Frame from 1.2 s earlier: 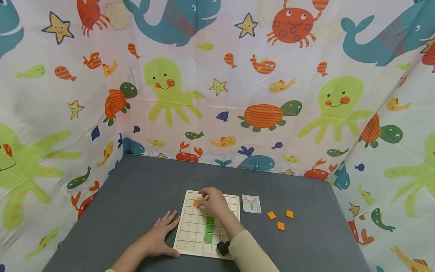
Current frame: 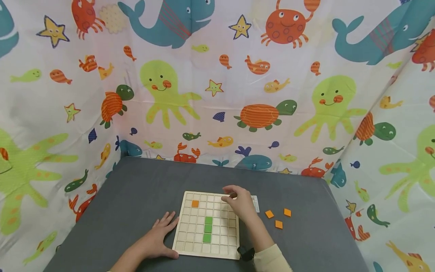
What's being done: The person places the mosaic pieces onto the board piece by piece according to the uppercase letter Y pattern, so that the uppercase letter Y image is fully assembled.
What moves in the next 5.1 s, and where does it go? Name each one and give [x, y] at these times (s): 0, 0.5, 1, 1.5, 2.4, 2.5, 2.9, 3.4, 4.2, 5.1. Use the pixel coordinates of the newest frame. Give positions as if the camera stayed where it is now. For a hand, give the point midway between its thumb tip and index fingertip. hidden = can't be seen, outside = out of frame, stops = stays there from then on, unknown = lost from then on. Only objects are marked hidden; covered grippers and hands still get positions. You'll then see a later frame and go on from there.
orange square mosaic tile: [287, 212] [287, 212] [287, 212] [287, 212] [287, 212] [287, 212] [287, 212] [287, 213] [285, 209] [266, 199]
right hand: [224, 193] [237, 194] [250, 196] [262, 200] [289, 208] [291, 209] [289, 210] [288, 213] [285, 209] [266, 200]

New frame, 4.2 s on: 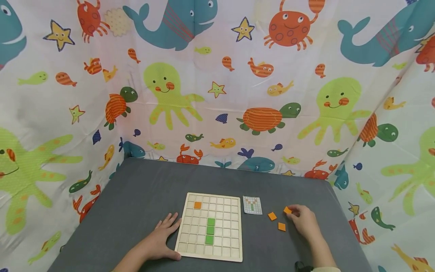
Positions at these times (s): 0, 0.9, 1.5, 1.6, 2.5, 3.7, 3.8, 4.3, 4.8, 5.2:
orange square mosaic tile: [287, 211] [268, 201] [257, 200] [255, 200] [240, 200] [213, 200] [211, 201] [204, 209] [204, 213] [203, 214]
right hand: [288, 211] [269, 201] [258, 200] [256, 200] [240, 200] [214, 200] [212, 201] [206, 209] [205, 212] [205, 213]

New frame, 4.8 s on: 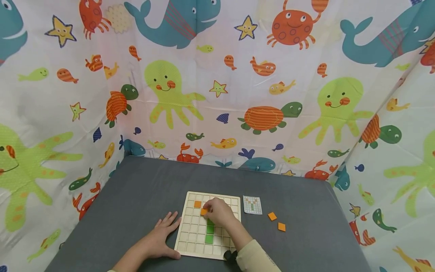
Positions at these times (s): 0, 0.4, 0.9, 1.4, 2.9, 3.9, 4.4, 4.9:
right hand: [205, 211] [205, 212] [205, 207] [212, 203] [260, 199] [280, 219] [280, 225] [280, 226]

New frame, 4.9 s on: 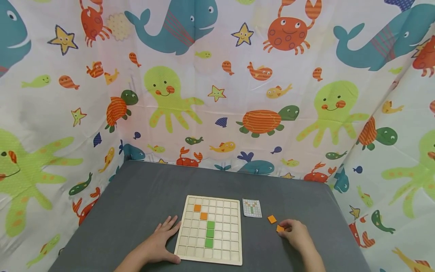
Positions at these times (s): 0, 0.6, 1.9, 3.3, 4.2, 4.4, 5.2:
orange square mosaic tile: [280, 229] [276, 221] [246, 209] [219, 217] stops
right hand: [280, 229] [277, 220] [246, 210] [219, 217] [221, 215] [225, 214] [256, 211]

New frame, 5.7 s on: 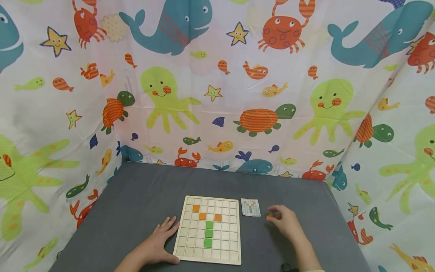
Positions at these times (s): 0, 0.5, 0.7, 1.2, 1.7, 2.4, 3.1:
orange square mosaic tile: [270, 218] [270, 218] [270, 218] [269, 220] [262, 213] [241, 207] [227, 208]
right hand: [268, 214] [272, 217] [272, 218] [270, 219] [262, 213] [241, 207] [228, 207]

